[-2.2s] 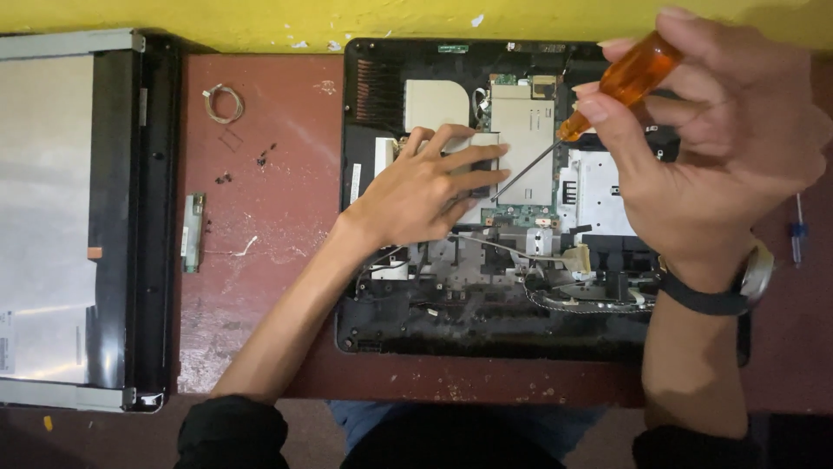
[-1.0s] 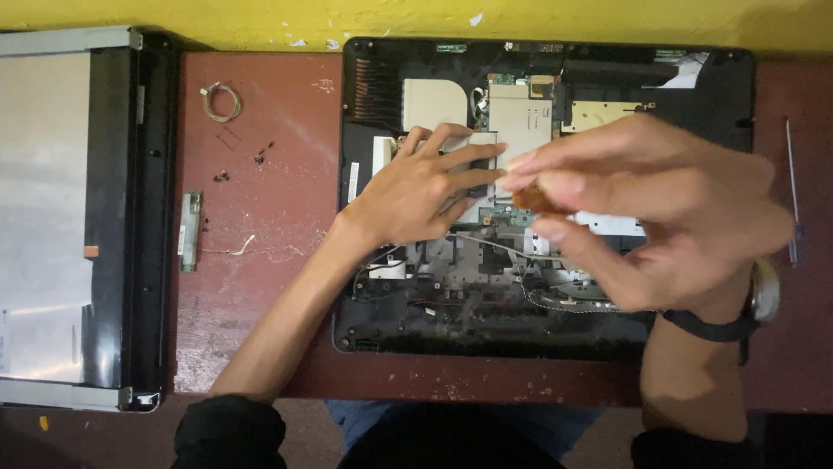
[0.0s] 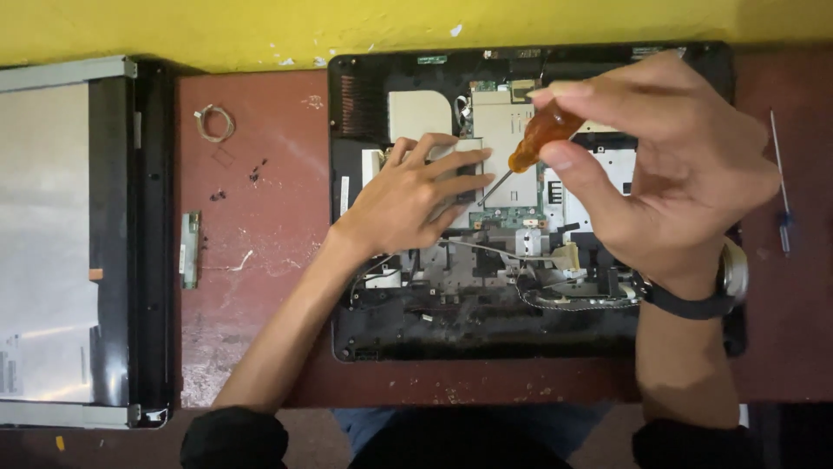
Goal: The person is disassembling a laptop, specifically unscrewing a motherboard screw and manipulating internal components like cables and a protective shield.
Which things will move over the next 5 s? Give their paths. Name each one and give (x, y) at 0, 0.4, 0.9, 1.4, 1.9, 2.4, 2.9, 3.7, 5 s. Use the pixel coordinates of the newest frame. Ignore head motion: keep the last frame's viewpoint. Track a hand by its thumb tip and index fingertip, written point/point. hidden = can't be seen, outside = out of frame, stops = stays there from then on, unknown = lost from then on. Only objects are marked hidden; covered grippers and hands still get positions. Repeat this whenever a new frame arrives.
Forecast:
orange-handled screwdriver: (536, 141) (539, 143) (533, 149) (542, 156) (547, 155) (549, 153) (549, 153) (555, 164) (550, 162)
left hand: (464, 210)/(492, 181) (464, 224)/(492, 183) (468, 227)/(494, 181) (471, 227)/(495, 184) (470, 226)/(495, 183) (470, 227)/(495, 183) (474, 223)/(496, 173) (468, 219)/(491, 188) (468, 220)/(491, 185)
right hand: (542, 147)/(568, 102) (570, 139)/(570, 110) (554, 157)/(556, 128) (558, 162)/(569, 131) (577, 165)/(576, 135) (575, 165)/(586, 130) (583, 156)/(577, 140) (580, 153)/(572, 143) (571, 165)/(571, 146)

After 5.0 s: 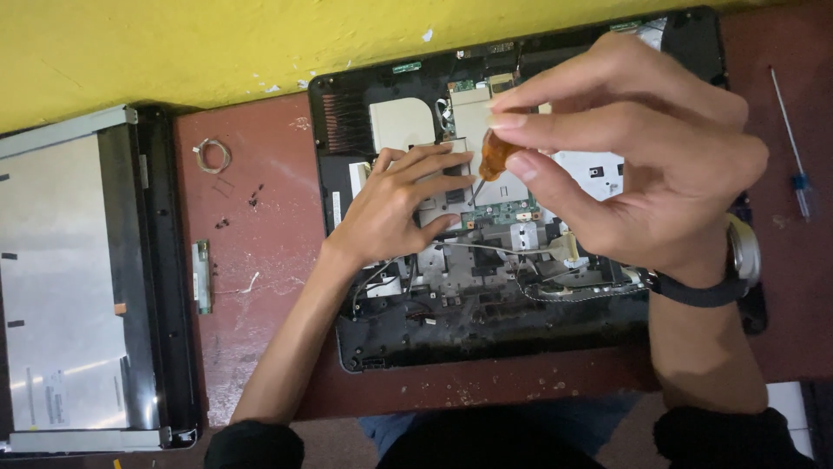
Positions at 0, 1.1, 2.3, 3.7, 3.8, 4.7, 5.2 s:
orange-handled screwdriver: (495, 156) (498, 153) (503, 149) stops
right hand: (515, 157)/(512, 139) (524, 153)/(522, 131) (521, 149)/(529, 120) (538, 136)/(530, 122) (536, 136)/(533, 115) (538, 144)/(533, 140) (541, 140)/(526, 124)

